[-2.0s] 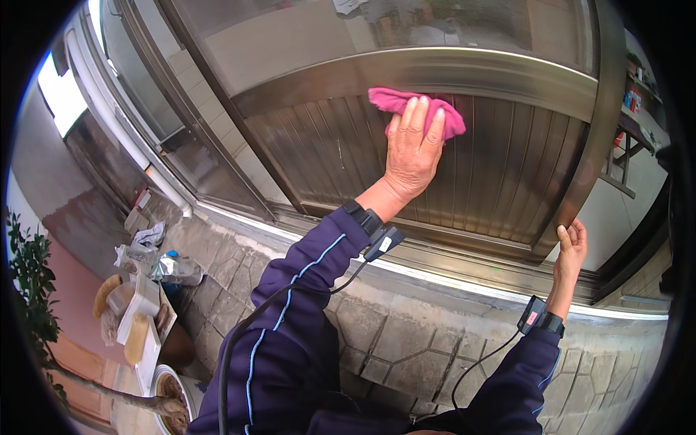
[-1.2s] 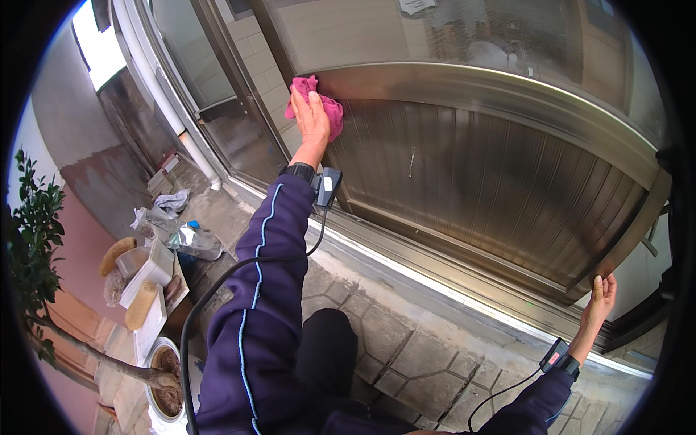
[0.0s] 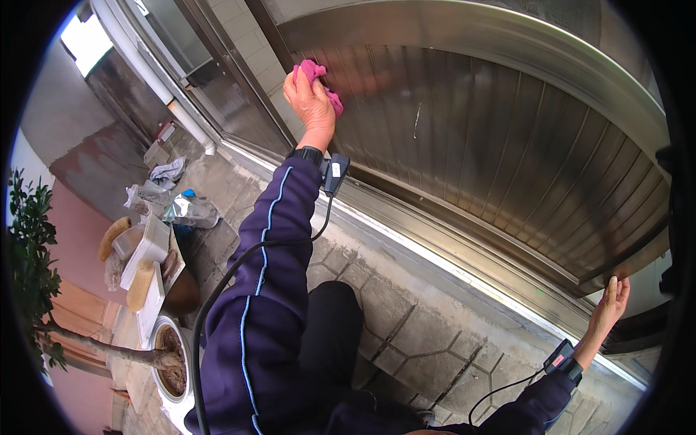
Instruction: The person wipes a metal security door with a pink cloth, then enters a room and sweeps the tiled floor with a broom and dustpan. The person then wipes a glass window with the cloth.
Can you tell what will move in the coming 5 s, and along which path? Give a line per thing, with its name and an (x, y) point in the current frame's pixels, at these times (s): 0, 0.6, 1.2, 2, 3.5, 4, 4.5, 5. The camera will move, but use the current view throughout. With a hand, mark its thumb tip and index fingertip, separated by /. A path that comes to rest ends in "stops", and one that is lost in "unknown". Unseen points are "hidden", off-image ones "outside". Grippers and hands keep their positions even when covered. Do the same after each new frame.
pink cloth: (319, 85) (362, 166) (480, 220) (435, 209) (427, 140) (389, 85) (609, 174) (450, 99)
left hand: (317, 80)/(307, 66) (356, 157)/(348, 161) (479, 218)/(468, 210) (411, 172)/(424, 157) (439, 160)/(448, 140) (388, 82)/(365, 64) (594, 190)/(626, 180) (449, 102)/(456, 73)
right hand: (615, 280)/(621, 272) (616, 280)/(622, 270) (614, 275)/(620, 268) (613, 275)/(619, 268) (610, 272)/(617, 267) (608, 268)/(615, 263) stops

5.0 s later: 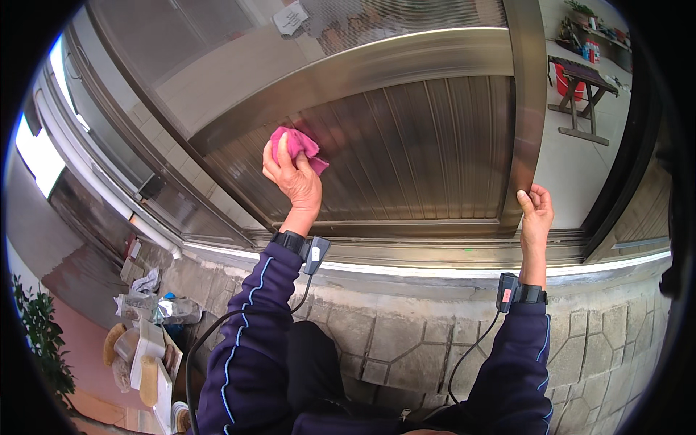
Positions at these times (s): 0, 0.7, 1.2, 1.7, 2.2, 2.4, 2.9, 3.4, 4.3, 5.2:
pink cloth: (297, 149) (482, 97) (478, 204) (401, 223) (279, 212) (255, 153) (359, 217) (266, 164) (243, 174) (223, 166)
left hand: (301, 150)/(290, 131) (492, 99)/(501, 74) (494, 214)/(503, 195) (409, 238)/(420, 225) (280, 211)/(278, 202) (255, 156)/(246, 144) (364, 225)/(370, 214) (273, 167)/(266, 157) (247, 174)/(241, 167) (225, 167)/(215, 158)
right hand: (519, 192)/(529, 184) (516, 192)/(526, 185) (519, 192)/(529, 185) (524, 192)/(534, 187) (531, 194)/(540, 187) (536, 194)/(543, 187) (538, 194)/(545, 188) (538, 193)/(544, 187) (544, 194)/(549, 188) (550, 196)/(553, 189)

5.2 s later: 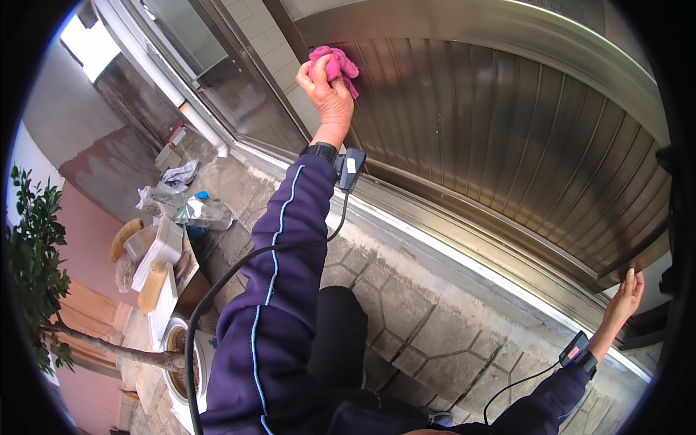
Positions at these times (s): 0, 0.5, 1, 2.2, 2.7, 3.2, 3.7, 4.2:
pink cloth: (334, 69) (370, 156) (415, 177) (361, 145) (380, 162) (473, 212) (435, 150) (483, 190)
left hand: (335, 71)/(328, 55) (369, 157)/(360, 145) (416, 170)/(408, 160) (367, 143)/(355, 136) (373, 150)/(373, 147) (486, 202)/(482, 196) (432, 139)/(420, 124) (500, 205)/(490, 174)

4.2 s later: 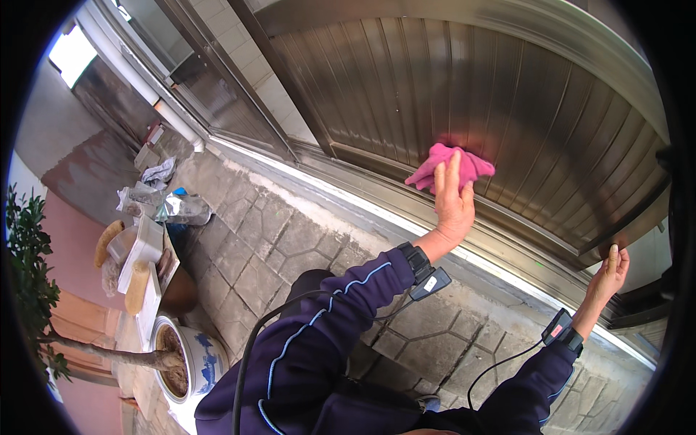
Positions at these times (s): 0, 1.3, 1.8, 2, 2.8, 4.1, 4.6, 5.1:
pink cloth: (450, 167) (385, 92) (392, 120) (393, 121) (391, 128) (324, 102) (351, 141) (295, 82)
left hand: (468, 182)/(456, 151) (400, 105)/(398, 80) (404, 132)/(405, 110) (404, 136)/(410, 115) (401, 140)/(408, 119) (321, 92)/(304, 85) (340, 131)/(334, 136) (287, 69)/(283, 66)

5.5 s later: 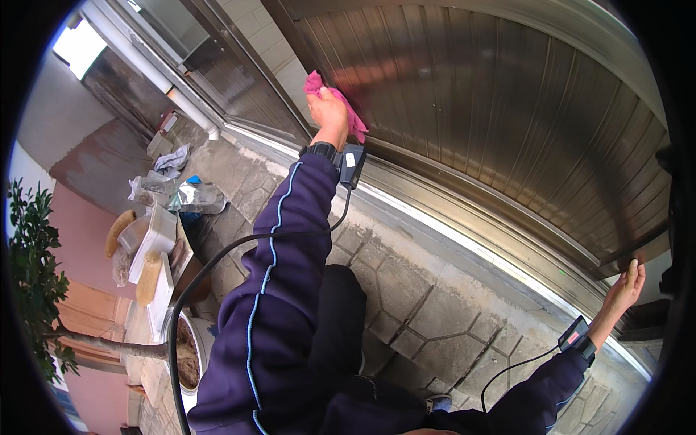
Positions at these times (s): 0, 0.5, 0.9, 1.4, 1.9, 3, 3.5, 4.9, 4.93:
pink cloth: (335, 104) (417, 159) (492, 197) (407, 167) (462, 191) (570, 253) (512, 221) (551, 266) (556, 265)
left hand: (324, 86)/(317, 90) (426, 160)/(414, 153) (487, 206)/(488, 188) (397, 150)/(389, 144) (457, 175)/(450, 167) (569, 235)/(571, 229) (512, 200)/(516, 192) (532, 243)/(554, 213) (527, 242)/(547, 209)
right hand: (636, 266)/(638, 262) (634, 264)/(637, 261) (633, 261)/(637, 259) (628, 255)/(633, 254) (629, 255)/(633, 254) (624, 249)/(631, 252) (623, 247)/(630, 250) (557, 271)/(567, 237) (561, 268)/(573, 238)

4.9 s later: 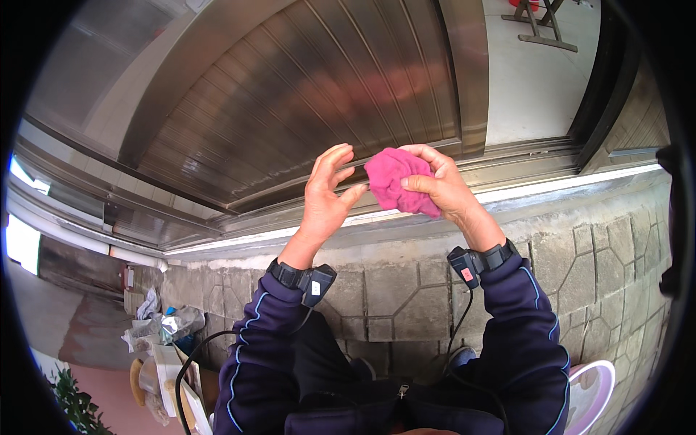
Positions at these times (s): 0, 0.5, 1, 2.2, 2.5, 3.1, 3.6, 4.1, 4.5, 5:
pink cloth: (400, 182) (477, 111) (397, 156) (444, 154) (367, 168) (268, 173) (305, 173) (187, 192) (242, 210) (288, 202)
left hand: (363, 187)/(351, 151) (338, 182)/(329, 160) (334, 183)/(327, 164) (335, 188)/(330, 168) (343, 189)/(326, 161) (283, 174)/(251, 165) (310, 186)/(308, 171) (193, 197)/(176, 194) (242, 212)/(231, 205) (281, 198)/(272, 189)
right hand: (404, 180)/(400, 147) (469, 128)/(482, 101) (406, 169)/(393, 152) (447, 164)/(434, 156) (367, 168)/(365, 145) (462, 102)/(478, 82) (483, 90)/(507, 76) (490, 91)/(512, 79) stops

